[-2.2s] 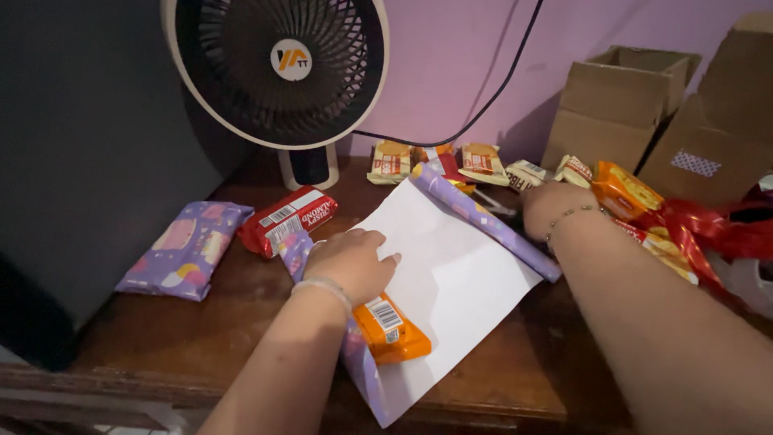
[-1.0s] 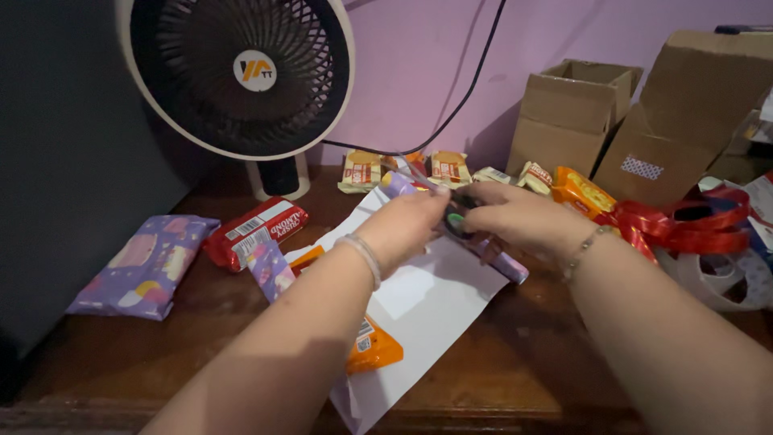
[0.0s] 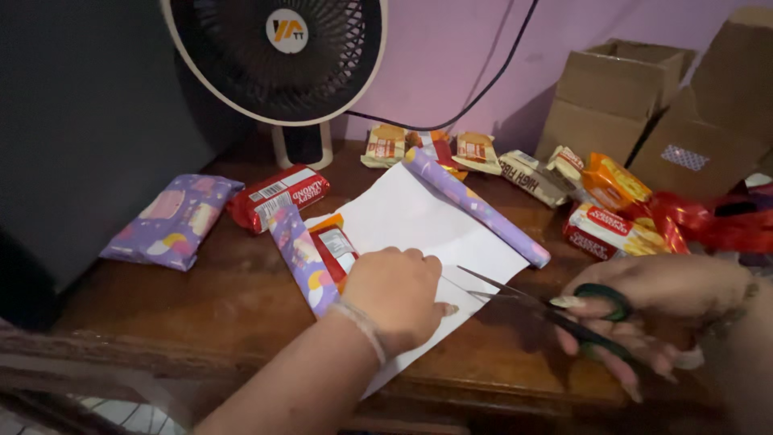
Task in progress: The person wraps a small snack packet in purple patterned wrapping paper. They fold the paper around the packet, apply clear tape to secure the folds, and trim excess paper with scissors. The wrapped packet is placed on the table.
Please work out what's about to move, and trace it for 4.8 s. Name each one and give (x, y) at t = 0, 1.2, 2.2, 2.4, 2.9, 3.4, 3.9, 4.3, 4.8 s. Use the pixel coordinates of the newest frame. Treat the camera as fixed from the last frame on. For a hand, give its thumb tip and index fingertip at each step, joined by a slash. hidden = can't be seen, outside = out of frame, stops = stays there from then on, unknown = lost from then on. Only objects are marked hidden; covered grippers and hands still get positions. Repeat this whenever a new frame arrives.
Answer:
green and black scissors: (550, 311) (490, 348) (475, 327) (476, 326) (461, 311) (456, 305) (445, 293) (442, 292) (437, 293)
left hand: (452, 312)/(421, 284) (405, 234)/(391, 210) (441, 347)/(421, 308) (435, 342)/(419, 316) (437, 349)/(418, 322) (434, 354)/(417, 324) (436, 356)/(418, 322) (401, 315)/(391, 286) (402, 335)/(385, 291)
right hand: (564, 300)/(572, 350) (510, 366)/(508, 392) (499, 342)/(501, 373) (495, 337)/(499, 368) (472, 323)/(478, 355) (462, 319)/(479, 347) (448, 304)/(466, 333) (444, 305)/(461, 332) (439, 314)/(462, 331)

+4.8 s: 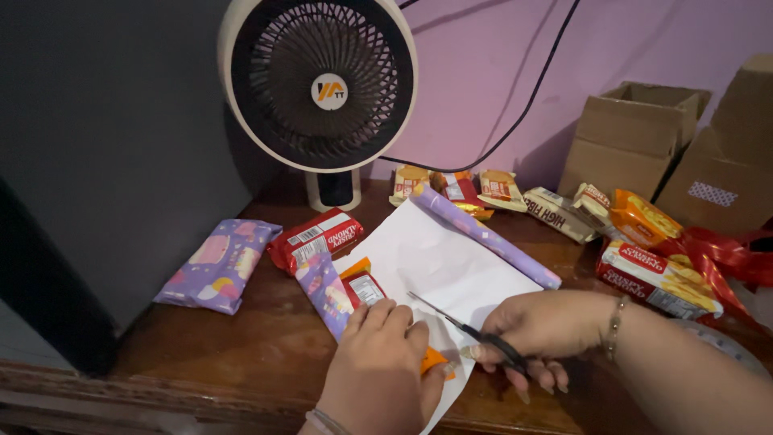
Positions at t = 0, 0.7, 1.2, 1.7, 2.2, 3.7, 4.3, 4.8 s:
green and black scissors: (471, 332) (477, 332) (464, 334) (440, 315) (422, 300) (372, 266) (405, 271) (448, 282)
orange and red hazelnut snack packet: (371, 297) (385, 303) (383, 303) (378, 304) (375, 305) (341, 285) (385, 353) (374, 327)
roll of purple wrapping paper: (486, 237) (486, 237) (486, 237) (486, 237) (486, 237) (486, 237) (469, 227) (480, 223)
piece of purple wrapping paper: hidden hidden hidden hidden hidden (405, 346) (406, 333) (380, 332)
left hand: (440, 375)/(421, 330) (453, 398)/(434, 336) (452, 393)/(431, 331) (457, 397)/(430, 338) (450, 376)/(426, 328) (398, 340)/(382, 304) (392, 320)/(384, 289) (352, 318)/(313, 264)
right hand: (476, 355)/(497, 372) (494, 342)/(510, 380) (467, 357)/(494, 376) (449, 340)/(479, 350) (429, 314)/(455, 331) (381, 283)/(408, 302) (412, 297)/(435, 291) (450, 290)/(441, 279)

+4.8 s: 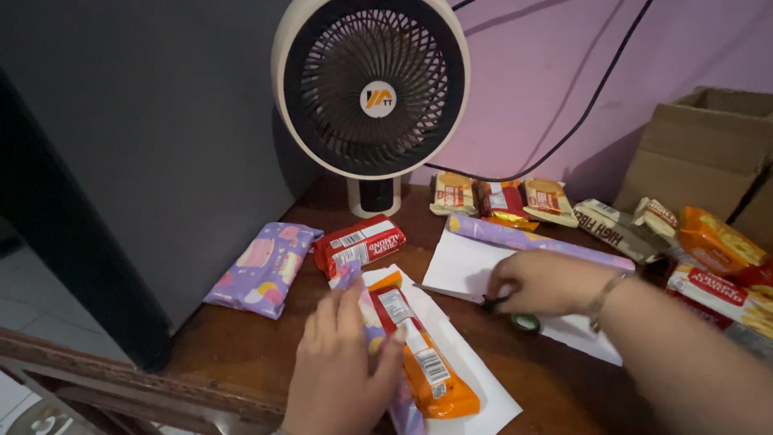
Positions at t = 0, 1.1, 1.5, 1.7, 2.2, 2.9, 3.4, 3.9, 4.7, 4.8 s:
green and black scissors: (505, 309) (522, 299) stops
orange and red hazelnut snack packet: (418, 346) (402, 366) (420, 357) (419, 350) (398, 352) (391, 354) (383, 357) (388, 354) (418, 343) (420, 345)
piece of purple wrapping paper: (425, 353) (414, 370) (421, 364) (416, 359) (396, 363) (387, 369) (377, 370) (381, 367) (406, 356) (405, 355)
left hand: (397, 336)/(358, 278) (376, 358)/(387, 328) (409, 403)/(411, 355) (409, 413)/(396, 375) (357, 389)/(358, 363) (367, 381)/(362, 368) (347, 363)/(342, 357) (330, 378)/(317, 373) (380, 366)/(383, 342) (393, 371)/(399, 345)
right hand: (495, 309)/(485, 296) (461, 351)/(426, 333) (459, 387)/(456, 365) (458, 384)/(464, 359) (470, 367)/(476, 359) (432, 366)/(414, 350) (439, 387)/(406, 358) (446, 378)/(416, 354) (475, 395)/(486, 372) (471, 393)/(488, 377)

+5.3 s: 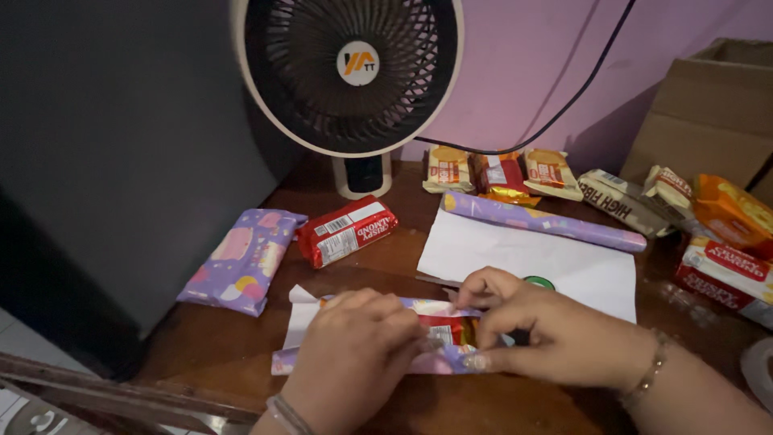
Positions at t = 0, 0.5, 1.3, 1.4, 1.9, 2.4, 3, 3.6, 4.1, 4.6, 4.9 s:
orange and red hazelnut snack packet: (432, 332) (434, 333) (420, 321) (424, 327) (421, 326) (419, 324) (379, 335) stops
piece of purple wrapping paper: (405, 338) (410, 344) (409, 339) (409, 339) (411, 335) (410, 336) (376, 338) stops
thin roll of clear tape: (762, 372) (762, 372) (762, 372) (762, 372) (762, 372) outside (754, 383) (754, 376) (732, 349) outside outside
left hand: (421, 347)/(407, 340) (419, 328)/(409, 320) (405, 333)/(397, 325) (401, 330)/(400, 315) (408, 318)/(412, 294) (407, 312)/(411, 290) (541, 296)/(534, 280) (621, 265)/(583, 244) (597, 242)/(567, 215) (455, 178)/(441, 156) (499, 189)/(485, 168)
right hand: (473, 369)/(490, 362) (486, 363)/(458, 337) (456, 347)/(432, 333) (464, 346)/(436, 324) (539, 274)/(532, 267) (676, 310)/(692, 313) (660, 321)/(652, 325) (670, 334)/(644, 281) (652, 359)/(657, 293) (733, 391)/(761, 341) (719, 391)/(749, 336)

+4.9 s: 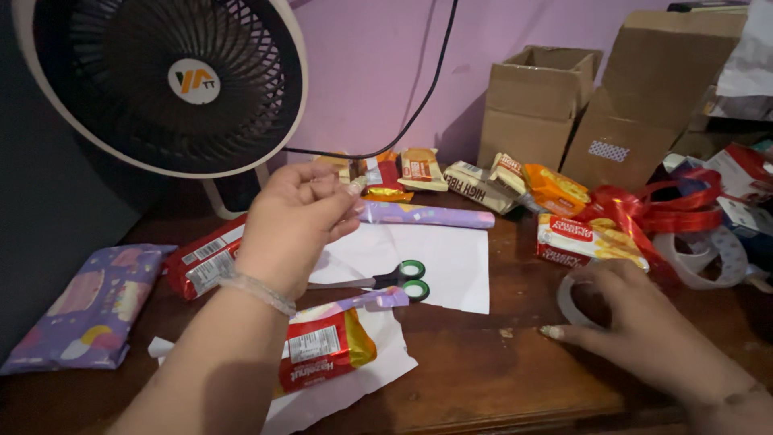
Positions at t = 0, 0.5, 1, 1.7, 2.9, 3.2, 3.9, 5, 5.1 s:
thin roll of clear tape: (587, 302) (561, 294) (515, 275) (443, 252) (450, 263) (449, 268) (451, 267) stops
left hand: (347, 192)/(337, 174) (420, 198)/(396, 158) (475, 258)/(467, 265) (439, 236)/(446, 258) (454, 246)/(455, 266) (456, 249)/(459, 264) (455, 251)/(458, 265) (441, 237)/(451, 260) (443, 237)/(455, 258)
right hand: (555, 329)/(571, 279) (570, 326)/(574, 316) (556, 316)/(543, 292) (468, 292)/(473, 262) (483, 284)/(480, 256) (488, 284)/(482, 271) (493, 289)/(480, 271) (475, 311)/(459, 254) (490, 305)/(465, 244)

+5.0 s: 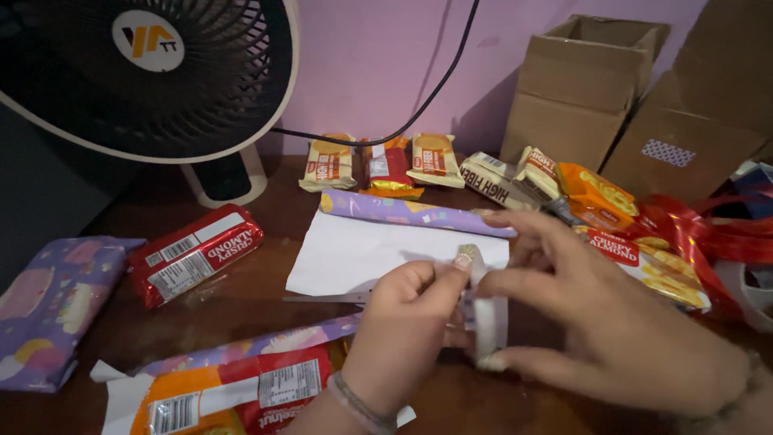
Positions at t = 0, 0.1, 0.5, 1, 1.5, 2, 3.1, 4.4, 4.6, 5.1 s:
green and black scissors: (356, 297) (356, 297) (356, 297) (356, 297) (356, 297) (356, 297) (356, 297) (400, 316) (403, 315) (410, 275)
thin roll of clear tape: (481, 307) (481, 304) (565, 302) (632, 362) stops
strip of clear tape: hidden hidden (470, 269) (465, 308) (403, 351) (484, 352) (484, 362) (450, 345) stops
left hand: (461, 262)/(472, 290) (464, 263)/(477, 287) (455, 264)/(484, 266) (439, 277)/(470, 228) (323, 325)/(354, 278) (457, 274)/(449, 261) (415, 284)/(404, 281) (401, 288)/(392, 283) (399, 289)/(392, 286) (403, 295)/(393, 290)
right hand: (502, 366)/(486, 290) (522, 362)/(495, 279) (554, 352)/(541, 264) (490, 359)/(454, 305) (485, 396)/(481, 369) (522, 399)/(514, 389) (533, 416)/(538, 409) (426, 308)/(417, 275) (423, 310)/(411, 274) (432, 284)/(420, 238)

